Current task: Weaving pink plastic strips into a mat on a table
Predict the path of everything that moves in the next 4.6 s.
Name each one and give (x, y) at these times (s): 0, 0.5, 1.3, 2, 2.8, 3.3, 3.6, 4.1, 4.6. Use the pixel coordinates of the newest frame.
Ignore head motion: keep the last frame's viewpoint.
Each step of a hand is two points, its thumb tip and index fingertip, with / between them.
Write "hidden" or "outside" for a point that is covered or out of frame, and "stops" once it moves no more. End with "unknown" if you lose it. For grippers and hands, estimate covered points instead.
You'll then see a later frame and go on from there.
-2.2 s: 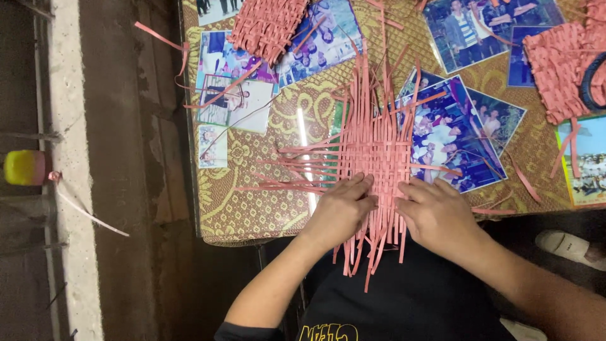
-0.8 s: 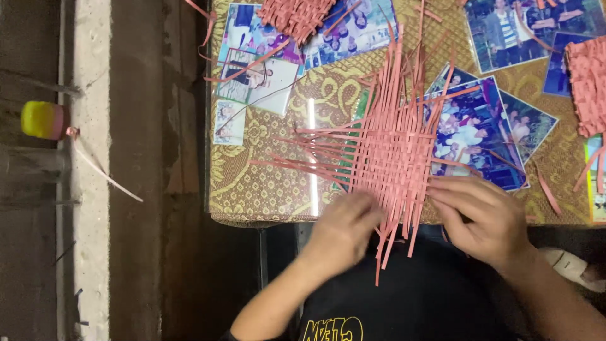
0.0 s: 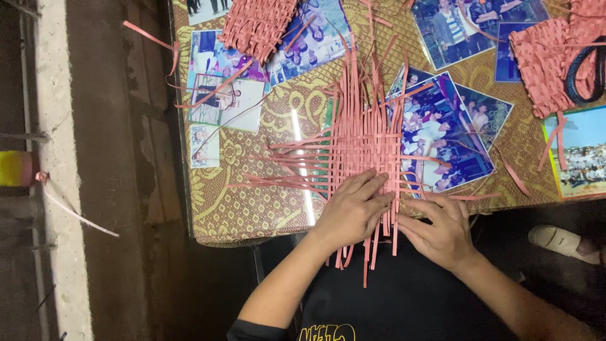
pink woven mat with long loose strip ends: (365, 165) (365, 166) (369, 156) (354, 155) (374, 163) (379, 160) (377, 160) (371, 162) (365, 165)
left hand: (389, 208)/(392, 198) (361, 201)/(373, 191) (349, 224)/(338, 200) (296, 157)/(298, 148) (375, 159)/(368, 135) (378, 147)/(362, 131) (380, 146)/(362, 137) (360, 147)/(353, 133) (345, 155)/(336, 139)
right hand: (398, 221)/(396, 217) (414, 219)/(402, 216) (345, 172)/(347, 137) (369, 193)/(364, 135) (393, 151)/(385, 143) (390, 135)/(385, 126) (386, 136)/(386, 127) (378, 138)/(368, 133) (375, 139)/(371, 133)

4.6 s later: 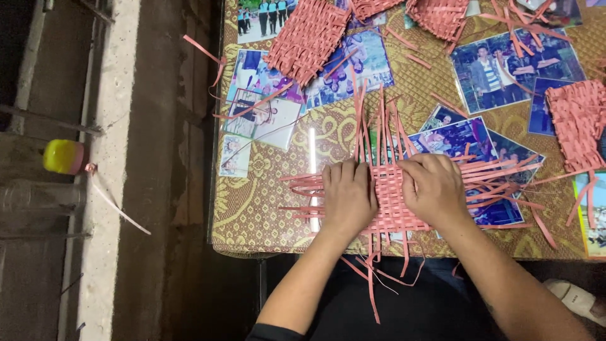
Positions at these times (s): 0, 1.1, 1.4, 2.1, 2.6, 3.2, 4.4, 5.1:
right hand: (405, 173)/(402, 168) (380, 157)/(377, 152) (364, 141)/(364, 135) (392, 174)/(381, 178) (385, 202)/(381, 193) (378, 164)/(378, 157) (375, 198)/(376, 175) (384, 180)/(376, 170)

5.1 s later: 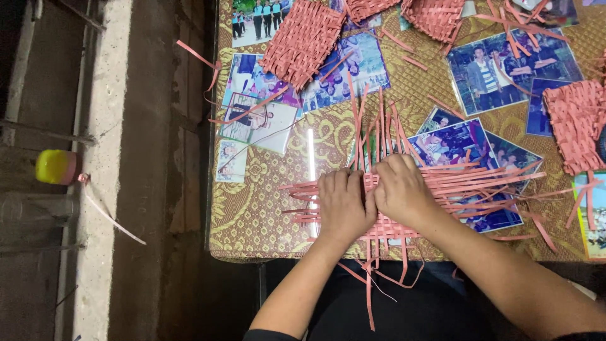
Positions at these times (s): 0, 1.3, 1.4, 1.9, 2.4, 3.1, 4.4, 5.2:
pink woven mat with long loose strip ends: (390, 204) (403, 200) (401, 195) (394, 190) (397, 182) (401, 183) (410, 188) (416, 181)
left hand: (372, 192)/(360, 176) (434, 215)/(438, 174) (437, 208)/(433, 163) (430, 174)/(405, 140) (428, 179)/(407, 144) (423, 168)/(415, 151) (418, 153)/(402, 141) (415, 156)/(401, 144)
right hand: (382, 184)/(374, 173) (474, 255)/(483, 239) (477, 247)/(482, 231) (471, 189)/(475, 184) (467, 176)/(462, 172) (460, 180)/(460, 170) (421, 207)/(427, 160) (426, 157)/(432, 134)

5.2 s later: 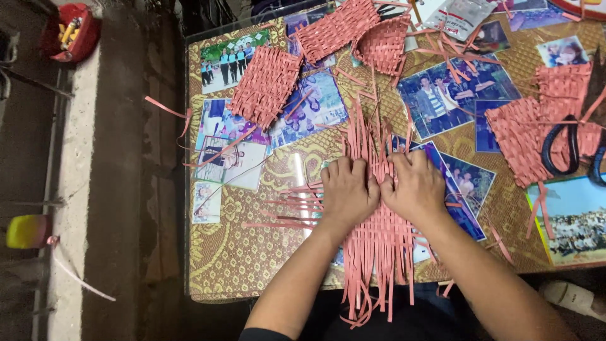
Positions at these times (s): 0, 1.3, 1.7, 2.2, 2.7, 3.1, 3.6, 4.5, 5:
left hand: (376, 183)/(363, 172) (375, 180)/(363, 174) (374, 182)/(363, 176) (374, 186)/(371, 179) (385, 188)/(377, 173) (386, 188)/(377, 173) (386, 191)/(376, 178) stops
right hand: (389, 181)/(391, 160) (389, 179)/(396, 172) (390, 182)/(396, 175) (397, 190)/(406, 176) (396, 192)/(411, 176) (395, 194)/(409, 176) (395, 196)/(411, 181) (396, 196)/(395, 176) (395, 197)/(394, 181)

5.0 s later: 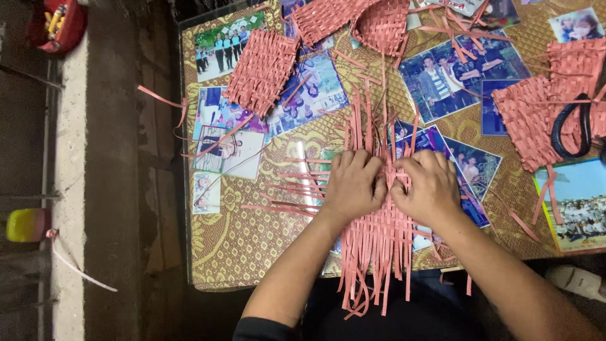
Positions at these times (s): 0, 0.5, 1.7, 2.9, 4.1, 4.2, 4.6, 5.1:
left hand: (384, 181)/(377, 168) (382, 180)/(383, 171) (382, 180)/(384, 166) (394, 198)/(386, 163) stops
right hand: (398, 184)/(397, 168) (406, 155)/(400, 143) (396, 178)/(408, 136) (392, 173)/(395, 173) (393, 175)/(397, 173) (391, 174)/(396, 173) (393, 174)/(405, 172) (393, 172)/(397, 166)

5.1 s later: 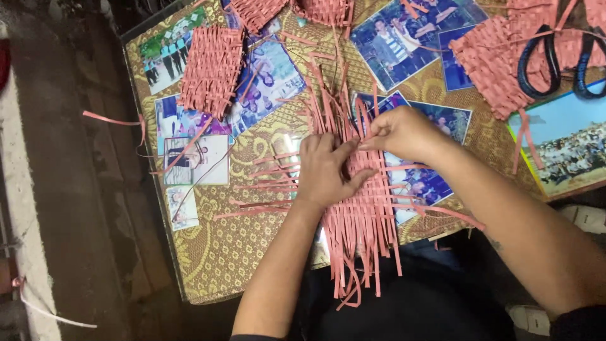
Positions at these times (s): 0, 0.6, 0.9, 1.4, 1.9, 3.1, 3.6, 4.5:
left hand: (372, 175)/(358, 141) (370, 167)/(359, 142) (368, 166)/(358, 141) (368, 164)/(361, 144) (360, 163)/(357, 146) stops
right hand: (363, 152)/(368, 145) (392, 162)/(382, 154) (382, 165)/(384, 173) (374, 159)/(379, 154) (373, 141)/(368, 139) (353, 98)/(351, 74) (378, 156)/(380, 130) (370, 157)/(372, 150)

